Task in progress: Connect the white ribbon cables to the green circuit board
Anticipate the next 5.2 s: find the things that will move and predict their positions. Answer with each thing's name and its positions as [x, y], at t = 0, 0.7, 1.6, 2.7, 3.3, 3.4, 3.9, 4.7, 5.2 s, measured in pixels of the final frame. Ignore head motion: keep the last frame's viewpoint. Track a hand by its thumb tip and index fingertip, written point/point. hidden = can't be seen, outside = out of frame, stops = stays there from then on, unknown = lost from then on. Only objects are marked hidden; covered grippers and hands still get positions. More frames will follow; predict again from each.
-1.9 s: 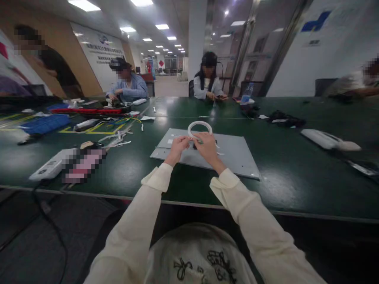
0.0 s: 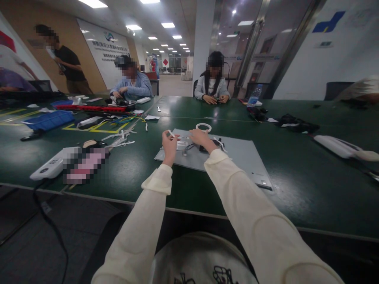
strip of white tape: [171, 133] [174, 135] [187, 135] [180, 137] [192, 141] stops
left hand: [177, 138]/[171, 132] [178, 138]/[174, 132] [193, 140]/[187, 132] [174, 128]/[179, 128] [196, 140]/[200, 141] [196, 140]/[199, 136] [192, 135]/[201, 139] [189, 135]/[194, 133] [187, 133]/[189, 131]
right hand: [190, 136]/[189, 133] [181, 149]/[182, 142] [190, 147]/[192, 151] [187, 155]/[189, 144] [193, 147]/[195, 158] [193, 146]/[198, 161] [192, 148]/[196, 162] [188, 150]/[186, 157] [190, 150]/[186, 155]

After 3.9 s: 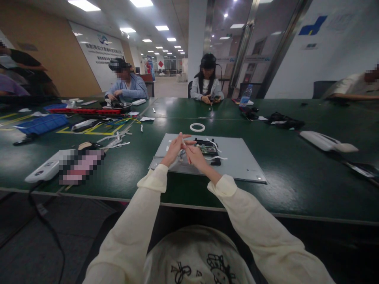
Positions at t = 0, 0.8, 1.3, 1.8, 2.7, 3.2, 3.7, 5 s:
strip of white tape: [183, 141] [181, 142] [182, 140] [181, 143] [183, 142] [183, 142] [175, 141] [179, 148]
left hand: [184, 134]/[192, 137] [181, 133]/[186, 132] [179, 132]/[182, 130] [184, 133]/[189, 137] [185, 135]/[190, 140] [184, 134]/[189, 137] [172, 130]/[175, 133] [175, 134]/[181, 136]
right hand: [184, 145]/[188, 159] [181, 148]/[179, 155] [182, 148]/[179, 153] [180, 149]/[181, 156] [183, 147]/[182, 154] [182, 145]/[180, 154] [184, 145]/[180, 147] [188, 139]/[185, 143]

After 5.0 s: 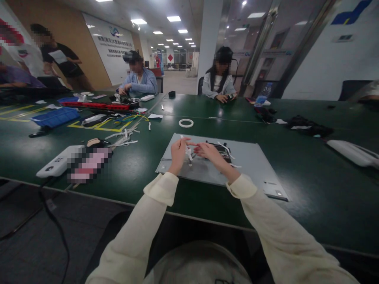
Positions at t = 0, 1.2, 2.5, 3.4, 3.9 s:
strip of white tape: [189, 152] [194, 147] [194, 152] stops
left hand: [186, 138]/[191, 140] [189, 139]/[195, 137] [196, 141]/[202, 145] [187, 137]/[199, 144] [197, 142]/[201, 145]
right hand: [199, 143]/[195, 146] [195, 154]/[189, 159] [194, 153]/[192, 160] [196, 152]/[191, 160] [193, 155]/[190, 160]

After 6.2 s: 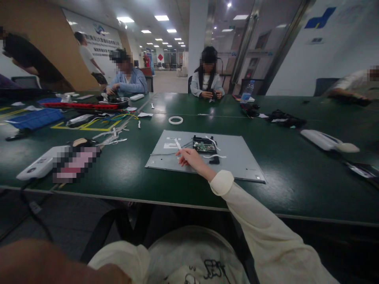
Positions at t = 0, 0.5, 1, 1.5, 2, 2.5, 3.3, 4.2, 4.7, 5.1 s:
wire-framed eyeglasses: hidden hidden hidden [119, 169] [124, 163] [114, 156] stops

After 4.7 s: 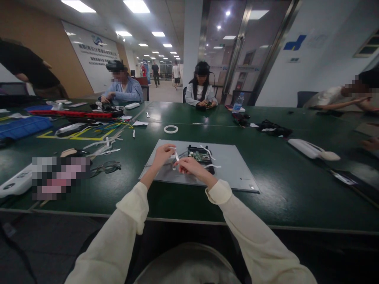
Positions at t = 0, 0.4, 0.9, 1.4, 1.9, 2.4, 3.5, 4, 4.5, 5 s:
right hand: [178, 163]/[175, 168] [181, 165]/[179, 171] [181, 168]/[177, 166] [180, 169]/[177, 167] [181, 167]/[177, 164] [181, 165]/[178, 159] [181, 162]/[178, 159] [180, 166]/[177, 164] [179, 168]/[176, 166] [178, 165]/[175, 167]

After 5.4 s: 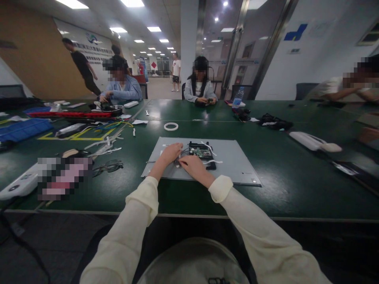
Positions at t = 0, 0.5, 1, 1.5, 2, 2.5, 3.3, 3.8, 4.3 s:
strip of white tape: [179, 155] [179, 155] [179, 157] [179, 156] [199, 144] hidden hidden hidden hidden
gray panel with green circuit board: [200, 159] [200, 159] [200, 159] [200, 159] [222, 157] [254, 157] [274, 155] [278, 154] [280, 154]
left hand: [181, 151]/[183, 150] [180, 151]/[181, 149] [179, 148]/[179, 144] [170, 144]/[170, 139] [171, 146]/[172, 142] [174, 147]/[174, 143] [176, 149]/[176, 146] stops
right hand: [180, 163]/[178, 164] [180, 163]/[177, 165] [180, 170]/[178, 171] [176, 180]/[174, 165] [191, 159]/[191, 150] [216, 144]/[219, 141] [236, 144]/[241, 141] [245, 148]/[248, 144] unknown

